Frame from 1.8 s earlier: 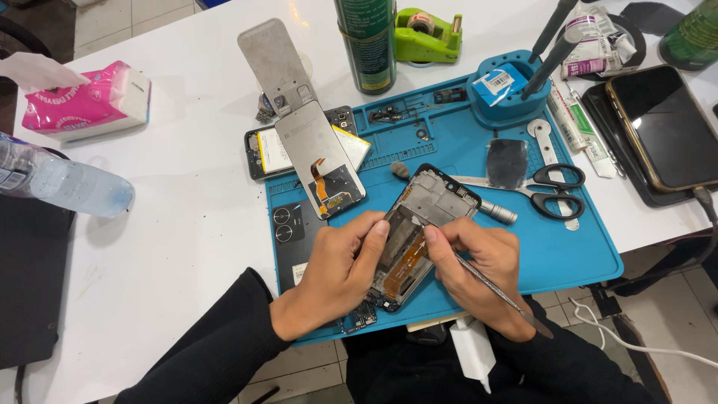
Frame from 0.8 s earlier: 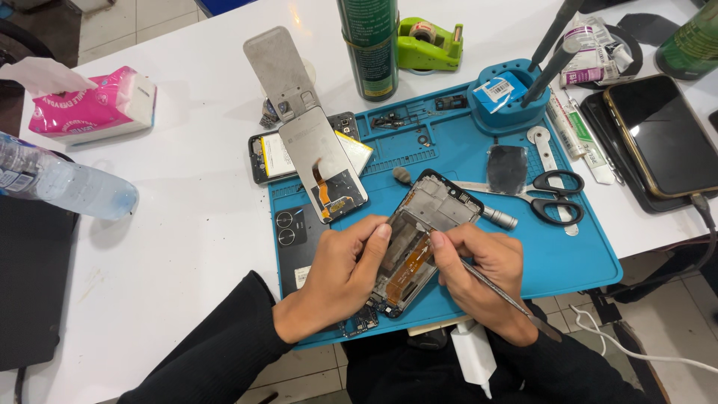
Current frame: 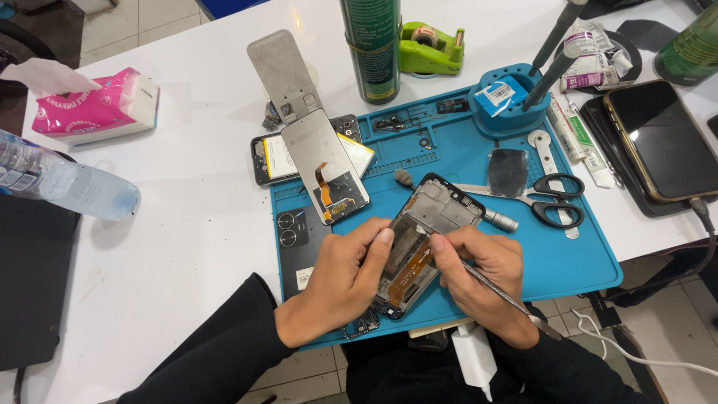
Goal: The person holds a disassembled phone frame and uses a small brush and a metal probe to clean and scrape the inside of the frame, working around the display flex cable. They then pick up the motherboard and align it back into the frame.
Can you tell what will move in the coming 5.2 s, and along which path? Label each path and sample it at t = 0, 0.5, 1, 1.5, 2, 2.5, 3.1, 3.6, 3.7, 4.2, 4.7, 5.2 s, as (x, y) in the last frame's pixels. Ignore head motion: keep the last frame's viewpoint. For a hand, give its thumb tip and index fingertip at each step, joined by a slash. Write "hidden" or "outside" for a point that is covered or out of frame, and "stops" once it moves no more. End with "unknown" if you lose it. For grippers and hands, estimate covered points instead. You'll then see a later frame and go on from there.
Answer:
thin metal probe: (488, 282) (492, 281) (491, 282) (496, 283) (490, 284) (484, 287) (484, 284) (475, 286) (473, 286) (480, 284) (488, 288) (464, 290)
left hand: (390, 234)/(400, 240) (390, 232)/(398, 241) (392, 236)/(400, 238) (392, 235)/(400, 237) (390, 235)/(398, 239) (390, 236)/(398, 239) (386, 232)/(395, 241) (393, 236)/(399, 238) (391, 233)/(396, 237) (385, 227)/(387, 244) (388, 229)/(393, 224) (382, 223)/(387, 220)
right hand: (435, 242)/(434, 253) (438, 240)/(437, 255) (433, 241)/(436, 256) (444, 242)/(439, 250) (434, 240)/(435, 256) (430, 243)/(431, 252) (425, 243)/(428, 254) (421, 244)/(422, 249) (419, 246)/(419, 248) (426, 242)/(425, 248) (433, 246)/(429, 251) (415, 249)/(414, 235)

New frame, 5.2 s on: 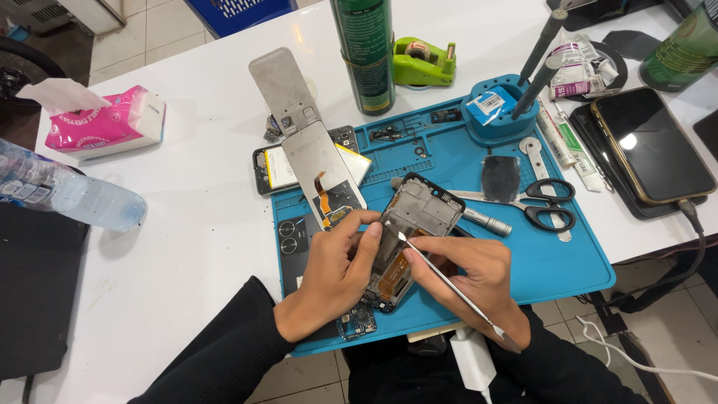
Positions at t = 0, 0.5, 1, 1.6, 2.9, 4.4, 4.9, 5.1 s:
thin metal probe: (459, 292) (458, 288) (461, 292) (464, 286) (473, 282) (466, 285) (462, 287) (460, 286)

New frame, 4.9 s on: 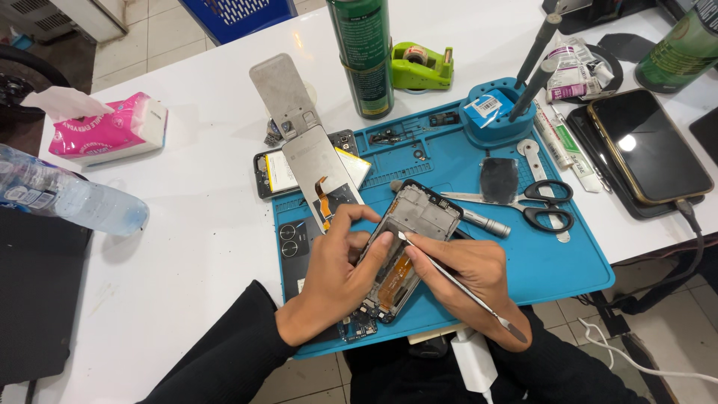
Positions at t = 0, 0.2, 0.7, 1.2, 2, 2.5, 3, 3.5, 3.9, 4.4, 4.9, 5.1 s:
disassembled phone frame with orange flex cable: (404, 249) (403, 247) (400, 244) (414, 250) (416, 255) (418, 258) (414, 255) (413, 251) stops
thin metal probe: (462, 287) (460, 287) (459, 289) (473, 280) (483, 280) (483, 277) (481, 280) (485, 278) (480, 278) (480, 274) stops
left hand: (386, 236)/(376, 221) (379, 228)/(376, 222) (366, 223)/(368, 229) (379, 235)/(382, 239) (384, 244)/(385, 245) (384, 247)/(385, 249) (381, 242)/(384, 242) (379, 242)/(380, 242) (377, 231)/(377, 232) (381, 238)/(379, 237) (385, 243)/(383, 242) (383, 238)/(379, 237)
right hand: (410, 252)/(407, 229) (409, 253)/(406, 231) (406, 255)/(403, 237) (418, 257)/(410, 239) (425, 258)/(418, 251) (428, 256)/(419, 250) (425, 259)/(419, 255) (429, 256)/(422, 253) (425, 253)/(418, 246) (423, 252)/(414, 239) (427, 253)/(418, 240) (428, 249)/(419, 238)

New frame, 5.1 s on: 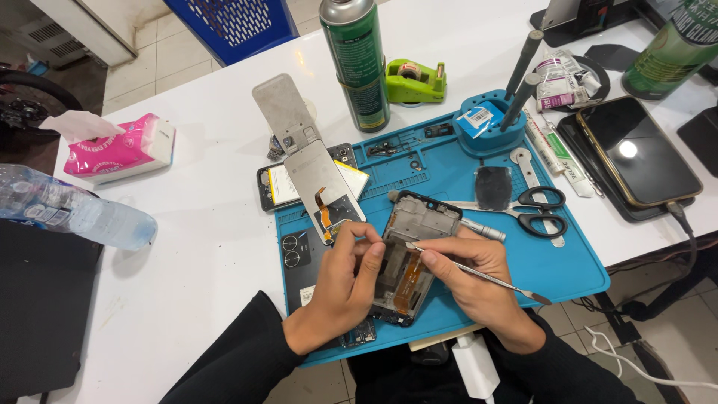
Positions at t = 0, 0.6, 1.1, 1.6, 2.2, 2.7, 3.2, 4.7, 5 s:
disassembled phone frame with orange flex cable: (408, 257) (340, 207) (326, 203) (330, 206) (330, 206) (356, 234) (359, 235) (349, 218) (365, 244)
thin metal probe: (478, 274) (483, 293) (458, 308) (453, 307) (471, 307) (480, 272) (468, 283) (515, 296) (512, 298)
left hand: (382, 246)/(378, 245) (303, 193)/(315, 192) (295, 191)/(306, 188) (299, 194)/(310, 194) (299, 194)/(310, 193) (332, 217)/(353, 209) (375, 258)/(369, 238) (359, 245)/(353, 236) (376, 267)/(372, 256)
right hand: (427, 256)/(418, 245) (435, 267)/(426, 247) (419, 286)/(406, 270) (415, 285)/(400, 267) (418, 286)/(411, 259) (425, 255)/(414, 250) (409, 263)/(396, 257) (460, 253)/(437, 220) (455, 254)/(434, 221)

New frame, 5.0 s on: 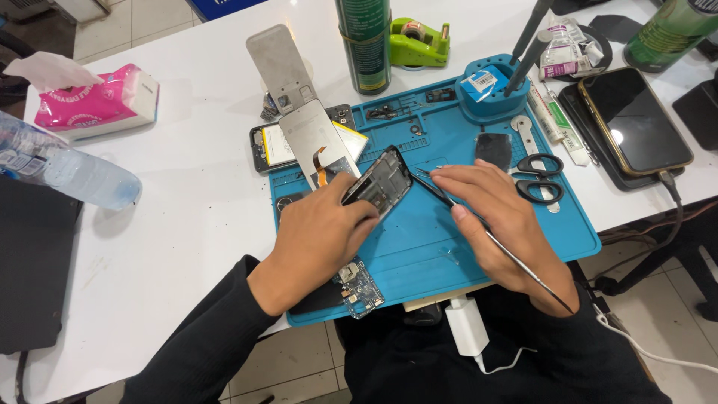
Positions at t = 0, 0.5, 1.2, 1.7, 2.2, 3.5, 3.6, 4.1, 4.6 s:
disassembled phone frame with orange flex cable: (365, 202) (371, 197) (333, 156) stops
thin metal probe: (510, 252) (481, 248) (442, 263) (431, 274) (436, 262) (397, 286) (392, 291) (456, 269) (431, 290)
left hand: (375, 225)/(371, 214) (372, 226)/(377, 216) (335, 169)/(344, 159) stops
right hand: (456, 211)/(437, 178) (439, 223)/(424, 186) (407, 243)/(396, 223) (395, 261)/(385, 240) (404, 237)/(396, 220) (394, 260)/(382, 247) (393, 266)/(384, 248) (405, 251)/(392, 242) (383, 278)/(379, 249)

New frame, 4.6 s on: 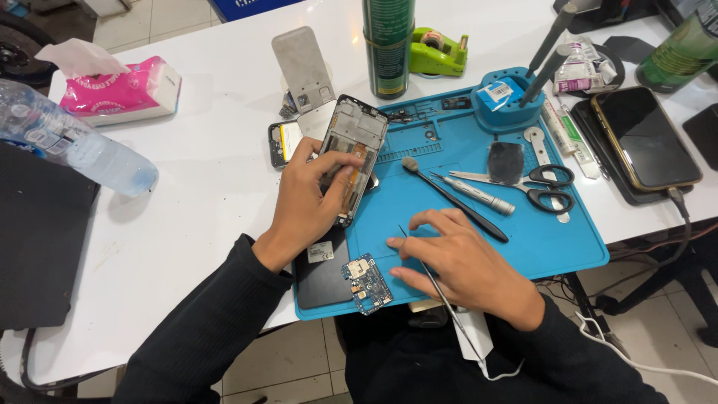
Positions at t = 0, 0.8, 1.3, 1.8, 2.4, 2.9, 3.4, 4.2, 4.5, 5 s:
disassembled phone frame with orange flex cable: (347, 158) (345, 158) (346, 163) (347, 161) (346, 160) (343, 158) (336, 158) (326, 151) (324, 146) (346, 137)
thin metal probe: (441, 292) (472, 293) (583, 288) (563, 282) (583, 280) (561, 188) (480, 126) (467, 130) (487, 149) (493, 42)
left hand: (350, 169)/(358, 161) (349, 169)/(358, 161) (350, 172)/(359, 164) (348, 171)/(356, 161) (348, 169)/(358, 160) (345, 166)/(355, 158) (332, 160)/(299, 105) (324, 151)/(323, 132) (321, 149)/(325, 130) (333, 137)/(350, 105)
right hand: (394, 277)/(391, 249) (416, 270)/(404, 260) (536, 220)/(518, 224) (519, 228)/(501, 222) (535, 241)/(516, 237) (501, 140)/(560, 142) (454, 109)/(481, 115) (450, 115)/(471, 119) (453, 136)/(493, 136) outside/(428, 40)

